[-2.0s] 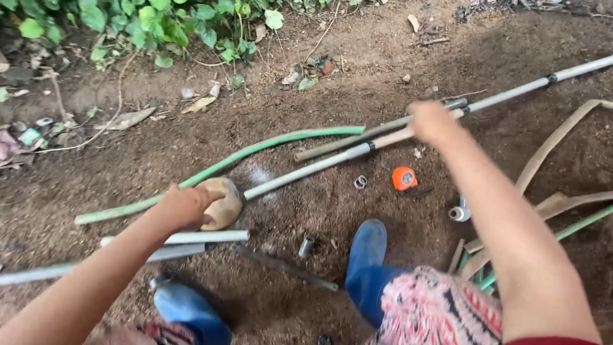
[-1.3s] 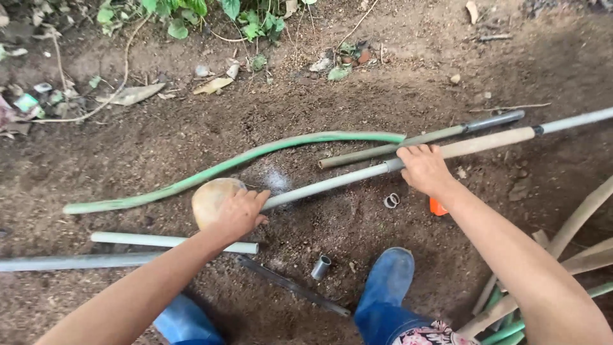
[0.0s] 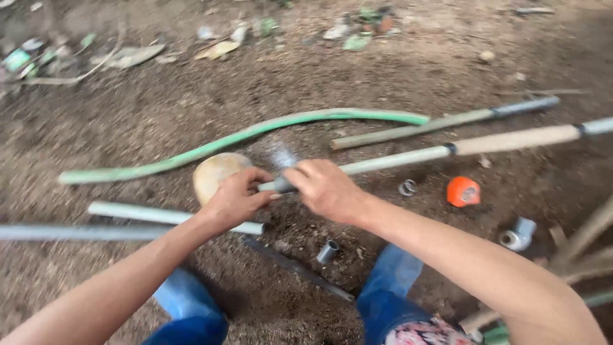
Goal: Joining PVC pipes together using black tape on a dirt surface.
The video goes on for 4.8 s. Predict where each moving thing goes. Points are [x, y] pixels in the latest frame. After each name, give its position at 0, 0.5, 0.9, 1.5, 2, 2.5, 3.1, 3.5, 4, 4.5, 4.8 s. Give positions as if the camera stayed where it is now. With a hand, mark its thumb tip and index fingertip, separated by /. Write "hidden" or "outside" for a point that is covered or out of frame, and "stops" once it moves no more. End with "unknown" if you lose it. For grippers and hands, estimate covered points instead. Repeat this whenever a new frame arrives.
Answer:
long pale PVC pipe with black taped joints: [456, 149] [432, 160] [415, 179] [416, 177] [417, 178] [415, 177] [418, 178] [419, 177] [418, 177] [420, 173] [423, 170]
short pale PVC pipe: [172, 218] [172, 218] [172, 218] [168, 219] [141, 227] [141, 229] [149, 226] [145, 233] [146, 230] [145, 232] [153, 232]
grey PVC coupling sleeve: [285, 183] [281, 197] [284, 207] [287, 207] [286, 209] [286, 206] [289, 208] [290, 208] [291, 209] [289, 204] [279, 204]
blue-grey PVC pipe: [81, 233] [81, 233] [69, 227] [66, 222] stops
left hand: [275, 198]/[271, 182] [274, 208]/[269, 195] [227, 238]/[226, 222] [219, 233]/[210, 223] [215, 230]/[228, 207] [224, 228]/[235, 200] [246, 220]/[253, 205] [247, 219]/[256, 204] [250, 222]/[258, 207] [254, 218]/[261, 200] [260, 214]/[262, 200]
right hand: [303, 179]/[284, 171] [297, 200]/[281, 185] [301, 212]/[284, 196] [300, 210]/[282, 194] [300, 214]/[283, 196] [301, 212]/[282, 194] [302, 215]/[285, 198] [303, 215]/[286, 199] [301, 218]/[283, 204] [300, 210]/[283, 197] [291, 208]/[274, 196]

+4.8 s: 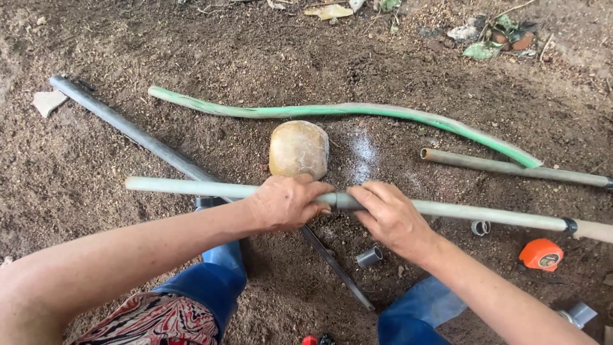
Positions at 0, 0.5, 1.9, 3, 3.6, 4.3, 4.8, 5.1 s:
long pale PVC pipe with black taped joints: [519, 218] [528, 203] [564, 208] [557, 213] [544, 217] [545, 225] [538, 224] [532, 226]
short pale PVC pipe: [232, 191] [245, 166] [267, 163] [266, 156] [271, 161] [270, 180] [274, 197] [274, 197]
grey PVC coupling sleeve: [351, 201] [357, 176] [371, 174] [369, 180] [362, 182] [365, 188] [362, 202] [363, 203]
left hand: [325, 203]/[329, 188] [336, 178]/[337, 168] [347, 176]/[355, 161] [347, 185]/[354, 165] [349, 188]/[359, 165] [352, 204]/[377, 162] [311, 173]/[289, 111] [333, 158]/[285, 110]
right hand: [357, 208]/[345, 189] [362, 182]/[352, 165] [400, 186]/[392, 169] [389, 192]/[383, 173] [367, 195]/[363, 175] [364, 202]/[361, 190] [362, 205]/[347, 182] [363, 209]/[348, 184]

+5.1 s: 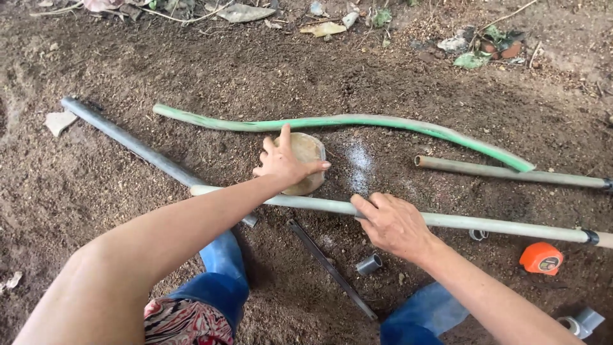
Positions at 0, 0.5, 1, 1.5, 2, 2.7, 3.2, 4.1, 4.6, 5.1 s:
long pale PVC pipe with black taped joints: [527, 229] [541, 229] [546, 221] [550, 225] [553, 215] [553, 216] [598, 221] [567, 213] [555, 218] [552, 226]
short pale PVC pipe: [276, 199] [276, 199] [267, 187] [284, 174] [273, 180] [272, 190] [278, 180] [274, 188] [274, 186] [275, 182]
grey PVC coupling sleeve: [363, 211] [363, 217] [356, 200] [378, 198] [383, 192] [383, 189] [380, 187] [368, 189] [375, 191] [381, 194]
round tan stone: [300, 163] [332, 171] [363, 192] stops
left hand: [333, 167]/[288, 124] [361, 178]/[325, 134] [372, 189]/[361, 168] [346, 200]/[355, 180] [352, 200]/[357, 182] [356, 198]/[365, 181] [354, 194]/[359, 179] [352, 200]/[360, 180] [355, 198]/[356, 184] [363, 197]/[368, 183]
right hand: [364, 217]/[348, 193] [365, 222]/[347, 197] [366, 209]/[353, 183] [378, 209]/[367, 172] [405, 204]/[405, 186] [402, 199]/[404, 182] [387, 200]/[393, 171] [388, 201]/[384, 176] [412, 201]/[409, 187] [385, 206]/[384, 182]

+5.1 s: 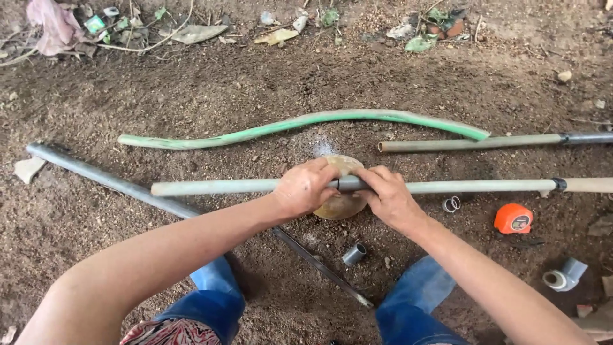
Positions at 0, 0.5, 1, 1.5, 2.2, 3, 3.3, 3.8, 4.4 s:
long pale PVC pipe with black taped joints: [508, 185] [512, 182] [524, 175] [527, 173] [528, 181] [529, 180] [528, 180] [527, 179] [521, 174]
right hand: [358, 194]/[353, 171] [387, 195]/[383, 180] [390, 186]/[384, 176] [391, 187]/[383, 175] [370, 196]/[360, 173] [376, 195]/[369, 182] [377, 197]/[370, 186] [371, 200]/[364, 179] [370, 188]/[364, 172]

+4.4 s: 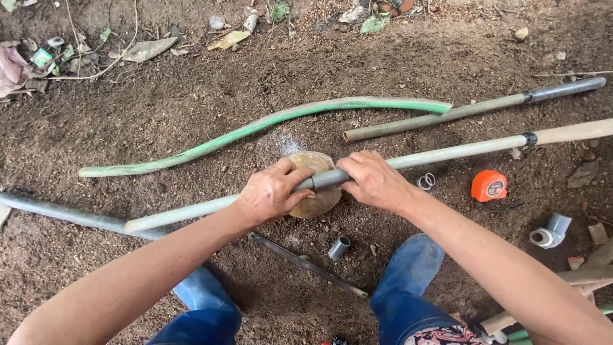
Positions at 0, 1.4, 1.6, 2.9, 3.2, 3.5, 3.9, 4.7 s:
long pale PVC pipe with black taped joints: [490, 146] [416, 165] [418, 164] [434, 162] [427, 168] [429, 168] [428, 170] [481, 156]
short pale PVC pipe: [220, 204] [231, 200] [225, 205] [235, 201] [241, 199] [232, 195] [239, 194] [216, 201]
grey PVC coupling sleeve: [329, 178] [342, 177] [349, 175] [365, 171] [350, 178] [342, 178] [346, 179] [349, 178]
left hand: [309, 193]/[312, 170] [317, 195]/[324, 172] [321, 211]/[321, 184] [329, 206]/[330, 183] [325, 197]/[330, 182] [309, 194]/[321, 177] [313, 193]/[329, 175] [308, 201]/[316, 182]
right hand: [344, 182]/[336, 167] [353, 189]/[342, 166] [356, 188]/[350, 164] [374, 184]/[372, 169] [352, 189]/[343, 165] [348, 191]/[342, 170] [348, 192]/[343, 173] [379, 187]/[365, 165]

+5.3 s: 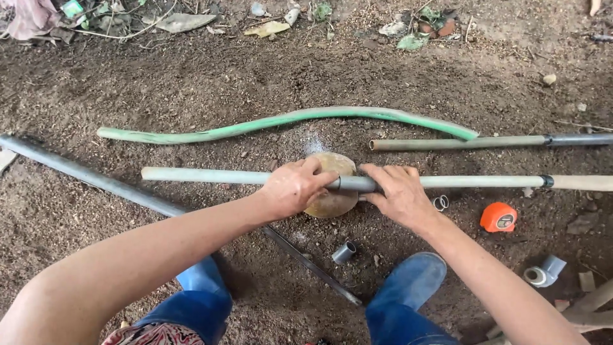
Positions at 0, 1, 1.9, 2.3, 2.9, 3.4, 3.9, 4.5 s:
long pale PVC pipe with black taped joints: [498, 181] [510, 175] [509, 177] [514, 174] [510, 176] [511, 181] [513, 179] [532, 183]
short pale PVC pipe: [241, 177] [244, 187] [247, 186] [245, 185] [253, 187] [257, 179] [261, 185] [259, 181]
grey PVC coupling sleeve: [357, 183] [353, 183] [363, 185] [361, 184] [364, 184] [371, 185] [368, 185] [375, 179]
left hand: [325, 190]/[335, 173] [317, 195]/[327, 171] [327, 195]/[340, 175] [328, 195]/[339, 175] [327, 195]/[339, 175] [335, 191]/[348, 170] [332, 196]/[343, 171] [320, 190]/[330, 164]
right hand: [368, 197]/[362, 171] [371, 192]/[363, 167] [376, 193]/[368, 173] [372, 192]/[365, 171] [376, 193]/[370, 168] [372, 197]/[369, 172] [372, 196]/[368, 169] [413, 192]/[427, 154]

